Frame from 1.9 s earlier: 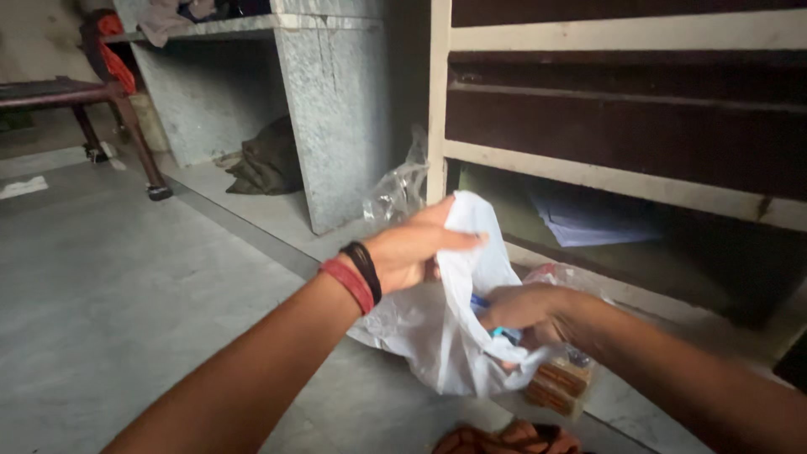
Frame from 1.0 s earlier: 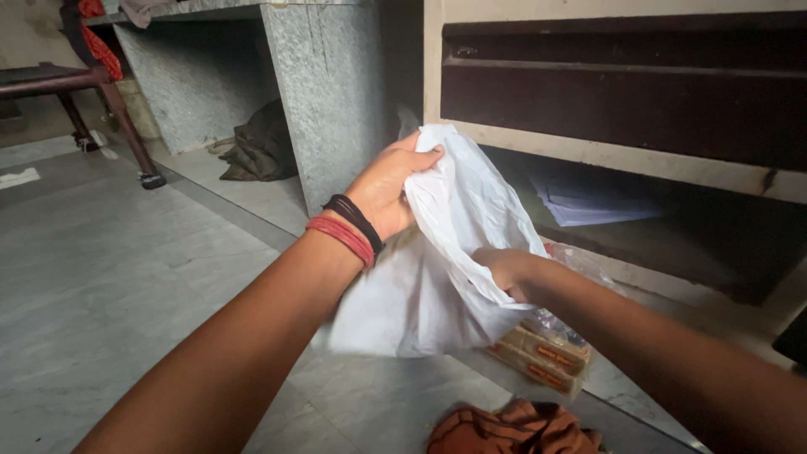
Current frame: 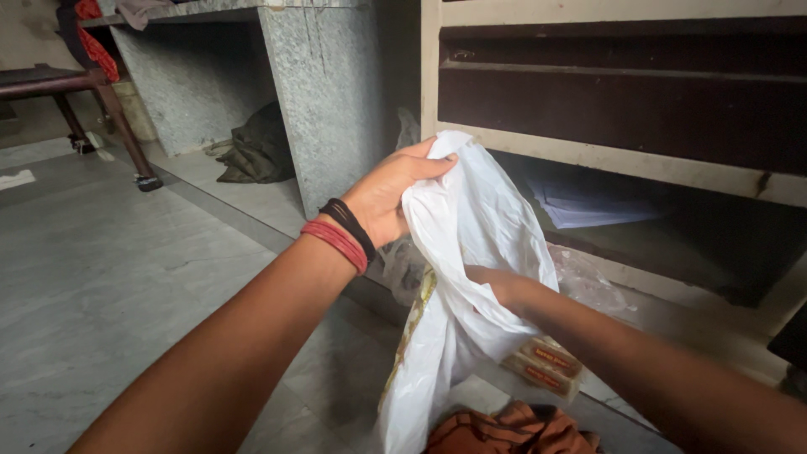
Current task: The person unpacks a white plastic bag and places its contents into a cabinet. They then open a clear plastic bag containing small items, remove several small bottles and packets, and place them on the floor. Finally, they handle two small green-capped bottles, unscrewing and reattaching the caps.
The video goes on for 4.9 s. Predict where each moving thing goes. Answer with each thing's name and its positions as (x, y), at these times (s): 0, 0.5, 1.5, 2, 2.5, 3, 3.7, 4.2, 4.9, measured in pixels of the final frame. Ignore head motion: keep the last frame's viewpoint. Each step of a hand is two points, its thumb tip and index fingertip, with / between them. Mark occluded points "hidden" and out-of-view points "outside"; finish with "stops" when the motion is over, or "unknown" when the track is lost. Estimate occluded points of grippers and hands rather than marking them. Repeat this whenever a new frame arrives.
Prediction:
white plastic bag: (456, 284) (465, 284) (401, 268) (403, 303) (434, 296) (429, 304) (398, 297) (407, 295) (401, 302)
left hand: (454, 159)/(472, 148) (461, 155)/(478, 150) (357, 161)/(385, 136) (385, 184)/(410, 162) (428, 167)/(424, 172) (401, 230)/(391, 215) (312, 216)/(298, 208) (320, 230)/(317, 210) (338, 287)/(345, 294)
right hand: (456, 306)/(436, 282) (462, 306)/(452, 298) (481, 268)/(490, 253) (436, 181)/(435, 183) (471, 175)/(472, 165) (474, 202)/(483, 190) (500, 212)/(517, 215) (485, 240)/(493, 199) (476, 274)/(478, 285)

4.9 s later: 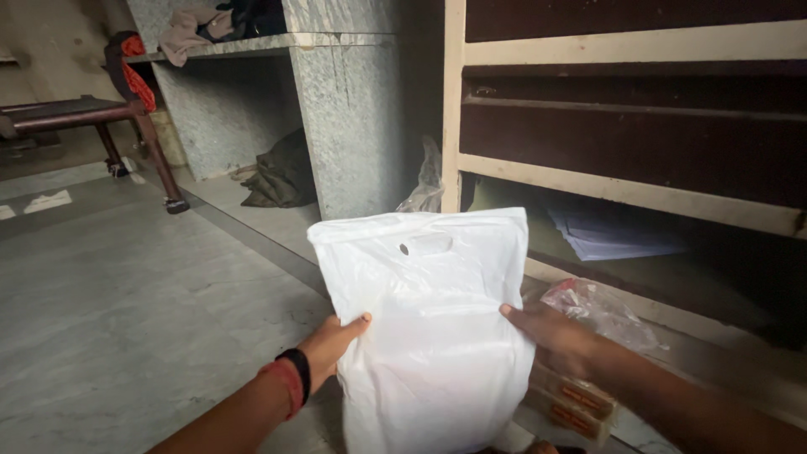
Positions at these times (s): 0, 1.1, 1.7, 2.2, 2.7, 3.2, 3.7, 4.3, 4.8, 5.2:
white plastic bag: (429, 334) (426, 334) (428, 342) (393, 329) (415, 271) (424, 281) (470, 286) (471, 294) (461, 299) (454, 281)
left hand: (367, 317)/(373, 323) (352, 255)/(358, 253) (362, 336)/(362, 313) (359, 237)/(367, 246) (357, 171)/(374, 189) (343, 216)/(368, 224) (424, 306)/(429, 305) (381, 241)/(390, 212) (378, 241)/(410, 245) (390, 204)/(415, 221)
right hand: (505, 309)/(506, 319) (519, 276)/(492, 270) (507, 292)/(495, 291) (516, 319)/(515, 305) (470, 316)/(469, 272) (498, 232)/(471, 251) (538, 231)/(520, 254) (544, 267)/(532, 272) (525, 266)/(511, 278) (520, 308)/(530, 294)

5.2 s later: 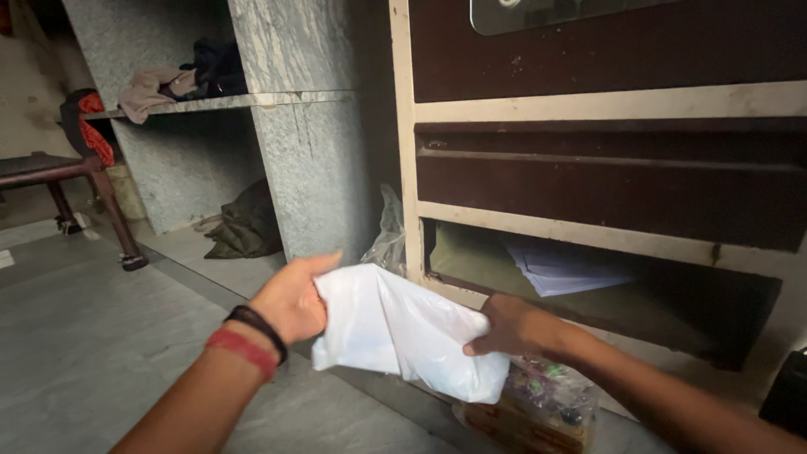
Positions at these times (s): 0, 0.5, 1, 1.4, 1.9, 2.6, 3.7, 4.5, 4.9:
white plastic bag: (406, 330) (422, 329) (490, 268) (773, 257) outside outside outside outside outside
left hand: (338, 260)/(365, 274) (353, 306)/(351, 306) (406, 219)/(405, 230) (634, 172)/(638, 193) outside outside outside outside outside
right hand: (471, 352)/(481, 336) (484, 304)/(492, 306) (588, 220)/(576, 257) outside outside outside outside outside outside

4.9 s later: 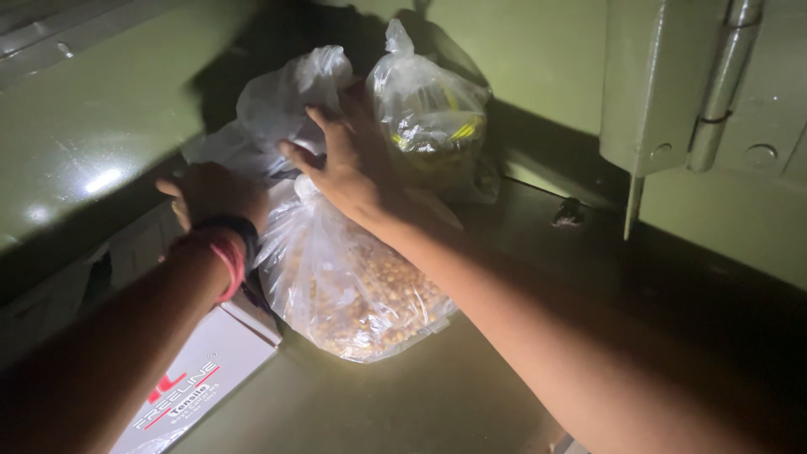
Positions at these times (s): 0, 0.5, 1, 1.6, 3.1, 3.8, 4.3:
white plastic bag: (277, 111) (277, 109) (280, 112) (267, 99) (255, 190) stops
left hand: (248, 184)/(212, 184) (262, 159)/(259, 159) (259, 188)/(258, 153) (211, 254)/(184, 232) unknown
right hand: (289, 147)/(310, 105) (321, 151)/(302, 130) (342, 162)/(327, 140) (261, 159)/(250, 134) unknown

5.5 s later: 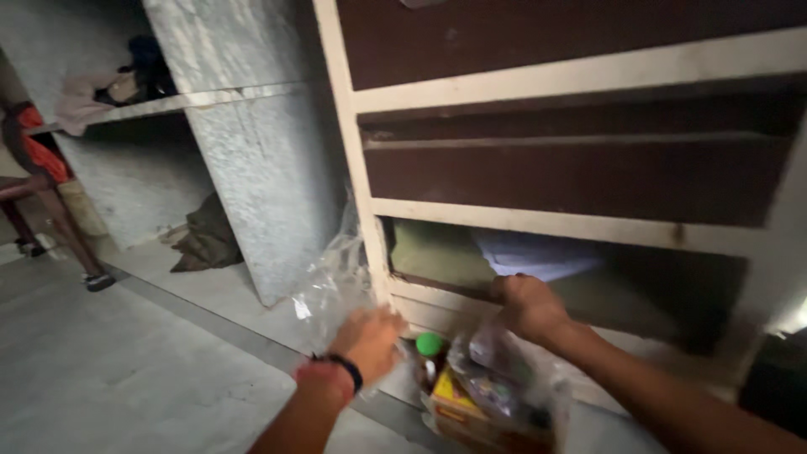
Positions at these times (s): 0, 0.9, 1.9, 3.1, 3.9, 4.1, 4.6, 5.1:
empty clear plastic bag: (334, 288) (271, 301) (260, 306) hidden hidden hidden hidden hidden
gray sock with red and white pattern: (365, 353) (365, 353) (361, 346) (390, 312) (356, 325) (392, 336) (380, 325) (385, 290)
gray sock with red and white pattern: hidden (364, 351) (364, 344) (390, 323) (412, 328) (433, 329) (436, 336) (440, 301)
left hand: (401, 353)/(403, 328) (300, 339)/(296, 331) (320, 367)/(339, 335) (386, 283)/(376, 265) (388, 264)/(385, 276) (377, 317)/(377, 314) (384, 299)/(386, 281) (385, 283)/(383, 274)
right hand: (501, 309)/(493, 292) (391, 354)/(380, 338) (379, 380)/(365, 365) (402, 258)/(393, 265) (404, 255)/(405, 280) (413, 268)/(420, 270) (427, 273)/(447, 271) (436, 259)/(446, 258)

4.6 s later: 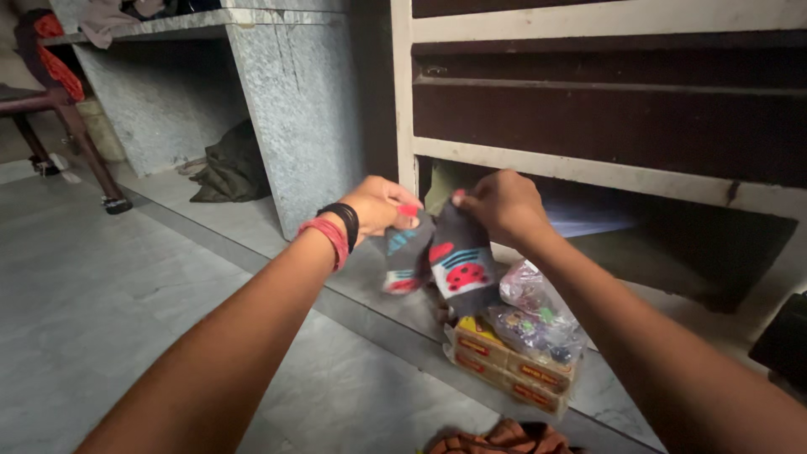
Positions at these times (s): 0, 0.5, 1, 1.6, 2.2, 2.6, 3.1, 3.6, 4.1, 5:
gray sock with red and white pattern: (405, 255) (414, 221) (446, 269) (430, 252) (423, 240) (461, 215) (625, 217) outside outside outside
gray sock with red and white pattern: (463, 259) (470, 227) (459, 282) (422, 259) (411, 255) (463, 228) (624, 229) outside outside outside
left hand: (416, 224)/(419, 209) (422, 206)/(420, 199) (426, 225)/(438, 216) (431, 202)/(425, 203) (401, 184)/(401, 186) (449, 193)/(443, 197) (607, 233)/(629, 191) outside outside outside
right hand: (459, 204)/(477, 205) (470, 190)/(478, 192) (452, 223)/(446, 223) (443, 206)/(433, 214) (435, 235)/(430, 233) (471, 197)/(480, 168) (628, 233)/(624, 187) outside outside outside

